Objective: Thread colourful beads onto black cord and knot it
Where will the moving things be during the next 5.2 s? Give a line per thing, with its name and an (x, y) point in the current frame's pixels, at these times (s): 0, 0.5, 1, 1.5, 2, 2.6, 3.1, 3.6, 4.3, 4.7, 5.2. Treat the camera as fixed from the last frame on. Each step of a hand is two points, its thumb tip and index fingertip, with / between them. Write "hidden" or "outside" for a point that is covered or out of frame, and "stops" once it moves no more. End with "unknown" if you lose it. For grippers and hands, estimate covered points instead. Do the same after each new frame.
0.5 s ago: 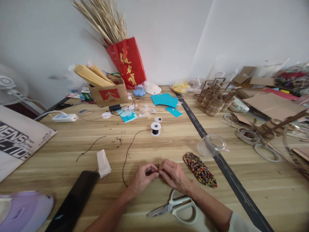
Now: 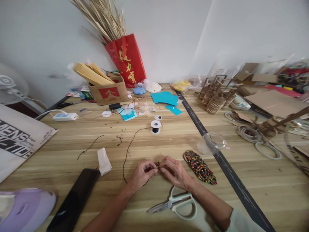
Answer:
black cord from white spool: (125, 162) (124, 162) (124, 162) (125, 159) (126, 156) stops
clear plastic container: (211, 143) (211, 143) (211, 143) (211, 143) (217, 150) (249, 182) (254, 182) stops
bundle of colourful bead strands: (199, 167) (199, 167) (199, 167) (199, 167) (199, 167) (199, 167) (199, 167) (200, 172) (219, 195) (222, 199) (222, 199)
right hand: (163, 169)/(161, 171) (163, 169)/(162, 172) (189, 173)/(185, 173) (208, 161)/(202, 154) (221, 156)/(227, 160) (271, 202)/(263, 192) (212, 170)/(190, 152) (204, 170)/(189, 161) (215, 189)/(211, 191) (217, 194)/(213, 197) (217, 194)/(208, 193)

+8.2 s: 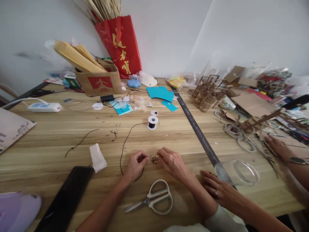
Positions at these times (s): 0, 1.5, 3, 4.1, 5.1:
left hand: (150, 158)/(148, 160) (153, 155)/(153, 157) stops

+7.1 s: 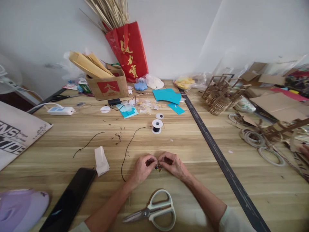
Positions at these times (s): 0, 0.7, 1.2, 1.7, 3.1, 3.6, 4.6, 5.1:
left hand: (156, 163)/(157, 164) (156, 163)/(158, 164) (156, 163)/(157, 164) (157, 163)/(157, 164) (155, 163)/(158, 161) (144, 161)/(152, 160) (153, 160)/(154, 162) (151, 158)/(152, 161)

